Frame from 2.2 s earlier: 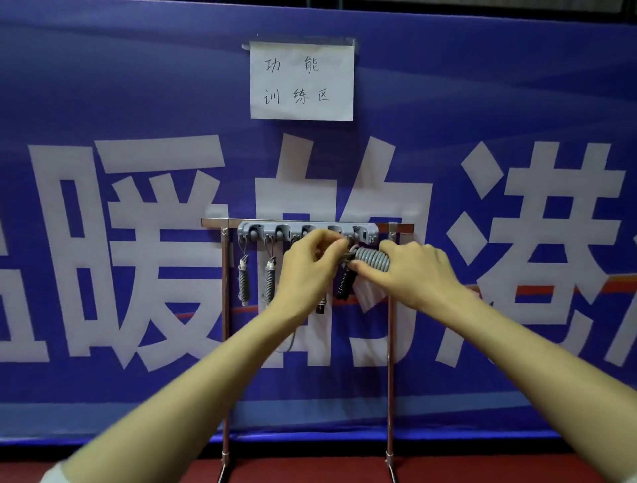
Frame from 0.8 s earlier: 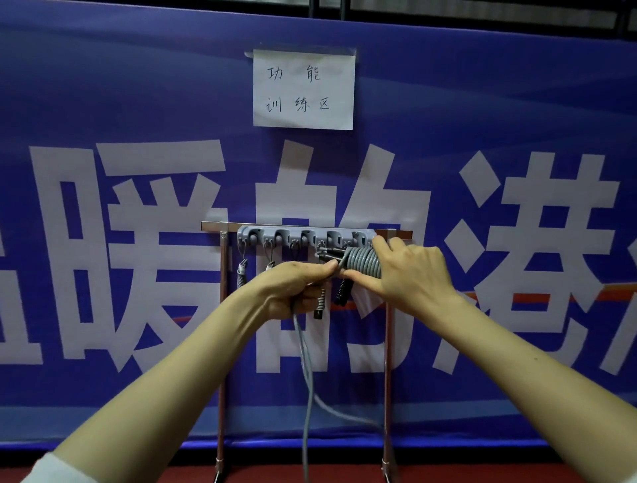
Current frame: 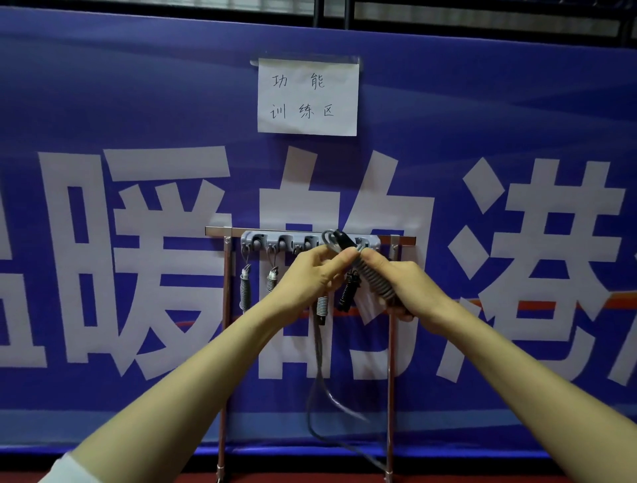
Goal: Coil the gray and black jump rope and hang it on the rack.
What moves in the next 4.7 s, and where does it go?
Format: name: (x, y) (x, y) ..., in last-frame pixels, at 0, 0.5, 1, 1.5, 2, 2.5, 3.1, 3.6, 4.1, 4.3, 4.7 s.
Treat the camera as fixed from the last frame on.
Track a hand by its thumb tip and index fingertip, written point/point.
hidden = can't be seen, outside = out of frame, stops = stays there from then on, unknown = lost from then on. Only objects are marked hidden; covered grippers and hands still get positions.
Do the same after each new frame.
gray jump rope with black handles: (372, 277) (369, 289) (375, 294) (368, 307) (367, 325) (360, 271) (359, 280) (363, 257) (365, 262) (365, 265) (371, 294)
left hand: (354, 250)/(359, 258) (347, 263)/(353, 266) (341, 275)/(356, 303) (336, 290)/(345, 283) (333, 305)/(336, 304) (334, 265)/(337, 269) (332, 272)/(326, 279) (335, 263)/(337, 251) (343, 273)/(351, 271) (344, 281)/(348, 272) (344, 273)/(351, 273)
right hand: (365, 250)/(365, 288) (355, 256)/(348, 308) (355, 261)/(365, 310) (350, 272)/(362, 327) (325, 308)/(372, 336) (336, 274)/(373, 253) (338, 287)/(372, 263) (342, 260)/(377, 249) (349, 262)/(377, 278) (346, 265)/(374, 289) (343, 278)/(351, 307)

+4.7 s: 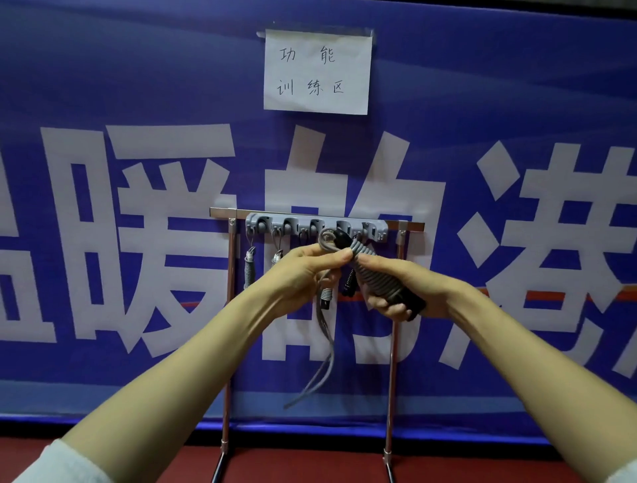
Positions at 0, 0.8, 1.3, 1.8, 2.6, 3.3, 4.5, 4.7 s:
gray jump rope with black handles: (379, 279) (369, 286) (371, 286) (379, 319) (365, 258) (359, 283) (353, 244) (355, 250)
left hand: (352, 256)/(359, 256) (337, 274)/(359, 300) (342, 277)/(337, 281) (335, 290)/(344, 290) (342, 262)/(343, 264) (348, 257)/(342, 268) (327, 244)/(344, 250) (334, 249)/(351, 265)
right hand: (351, 261)/(359, 292) (344, 254)/(362, 291) (347, 247)/(347, 293) (339, 295)/(370, 332) (344, 262)/(375, 240) (342, 286)/(371, 266) (344, 243)/(341, 212) (351, 253)/(346, 224)

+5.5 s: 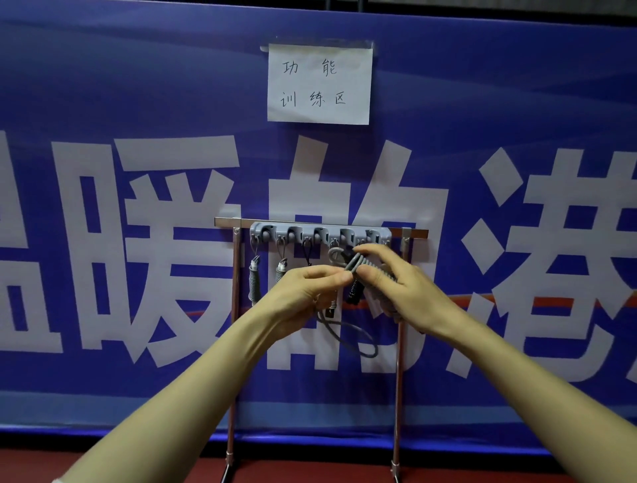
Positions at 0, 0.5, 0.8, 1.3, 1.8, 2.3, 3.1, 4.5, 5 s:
gray jump rope with black handles: (370, 276) (375, 291) (370, 291) (351, 291) (324, 292) (312, 289) (329, 293) (337, 297) (326, 302)
left hand: (351, 280)/(356, 281) (341, 270)/(344, 274) (334, 266)/(336, 263) (348, 260)/(358, 262) (319, 259)/(333, 265) (316, 257)/(328, 266) (339, 296)/(327, 281) (357, 300)/(357, 269) (339, 277)/(344, 264)
right hand: (360, 266)/(350, 248) (364, 253)/(347, 249) (356, 251)/(356, 263) (350, 250)/(351, 268) (335, 278)/(324, 285) (335, 277)/(333, 276) (337, 289)/(349, 298) (360, 281)/(356, 292) (369, 248)/(354, 256)

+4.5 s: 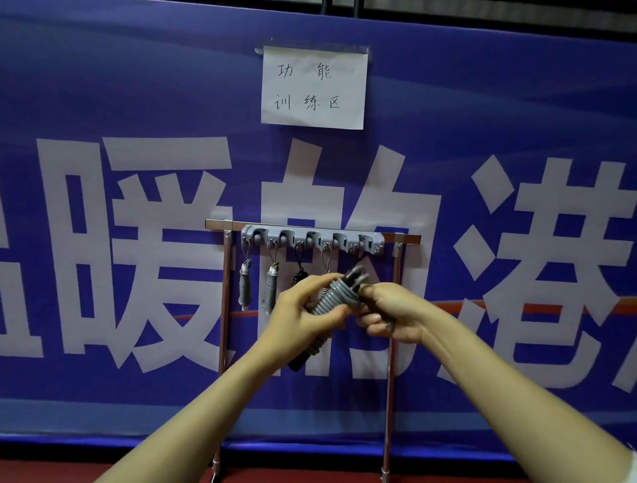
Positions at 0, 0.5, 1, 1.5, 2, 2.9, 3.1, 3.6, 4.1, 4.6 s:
gray jump rope with black handles: (328, 304) (317, 310) (312, 316) (312, 312) (313, 311) (309, 312) (310, 310) (311, 310) (320, 298) (334, 306)
left hand: (348, 307)/(349, 276) (330, 284)/(336, 270) (321, 289)/(328, 274) (318, 283)/(319, 268) (324, 286)/(324, 263) (328, 295)/(334, 259) (326, 287)/(329, 255) (332, 291)/(334, 266) (337, 288)/(337, 269) (355, 286)/(358, 256)
right hand: (351, 288)/(347, 299) (362, 254)/(346, 263) (358, 260)/(340, 249) (354, 252)/(343, 249) (342, 270)/(339, 276) (347, 273)/(335, 255) (340, 264)/(337, 251) (335, 258)/(332, 269) (357, 242)/(350, 241) (371, 239)/(365, 237)

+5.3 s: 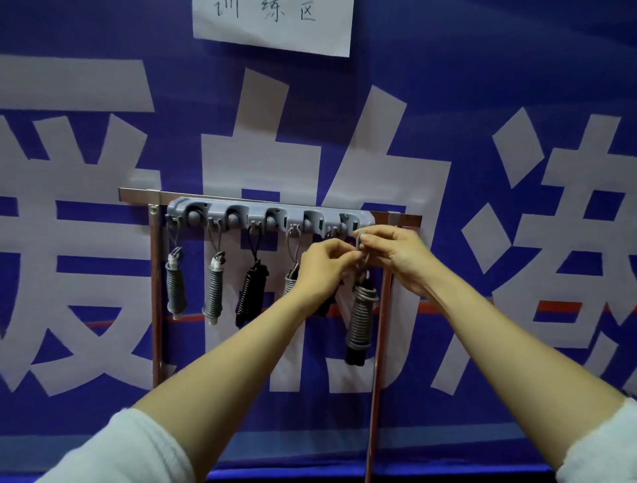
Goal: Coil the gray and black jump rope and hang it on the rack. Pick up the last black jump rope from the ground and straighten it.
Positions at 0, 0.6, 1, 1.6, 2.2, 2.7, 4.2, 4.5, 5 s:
gray jump rope with black handles: (361, 316) (373, 289) (365, 295) (366, 287) stops
left hand: (361, 252)/(363, 252) (363, 239)/(363, 242) (360, 250)/(364, 251) (292, 365)/(296, 360) outside outside outside outside outside
right hand: (362, 238)/(351, 234) (376, 234)/(376, 230) (371, 247)/(372, 241) (307, 353)/(305, 348) outside outside outside outside outside

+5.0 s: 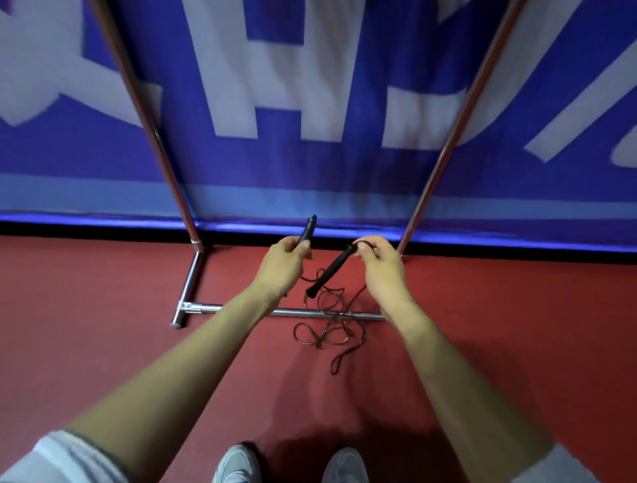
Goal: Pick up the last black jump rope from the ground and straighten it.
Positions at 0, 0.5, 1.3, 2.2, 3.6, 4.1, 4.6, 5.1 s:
black jump rope: (328, 284) (308, 310) (296, 243) (300, 390) (319, 258) (350, 258) (342, 254) (423, 204)
left hand: (307, 242)/(315, 250) (314, 285)/(317, 272) (322, 246)/(322, 221) (315, 211)/(318, 261) (293, 194)/(312, 209) (303, 202)/(319, 215) (295, 197)/(304, 224) (369, 254)/(370, 293)
right hand: (360, 246)/(353, 245) (348, 232)/(342, 234) (352, 224)/(352, 205) (298, 274)/(294, 292) (314, 247)/(319, 256) (322, 242)/(333, 258) (321, 241)/(334, 258) (363, 193)/(365, 227)

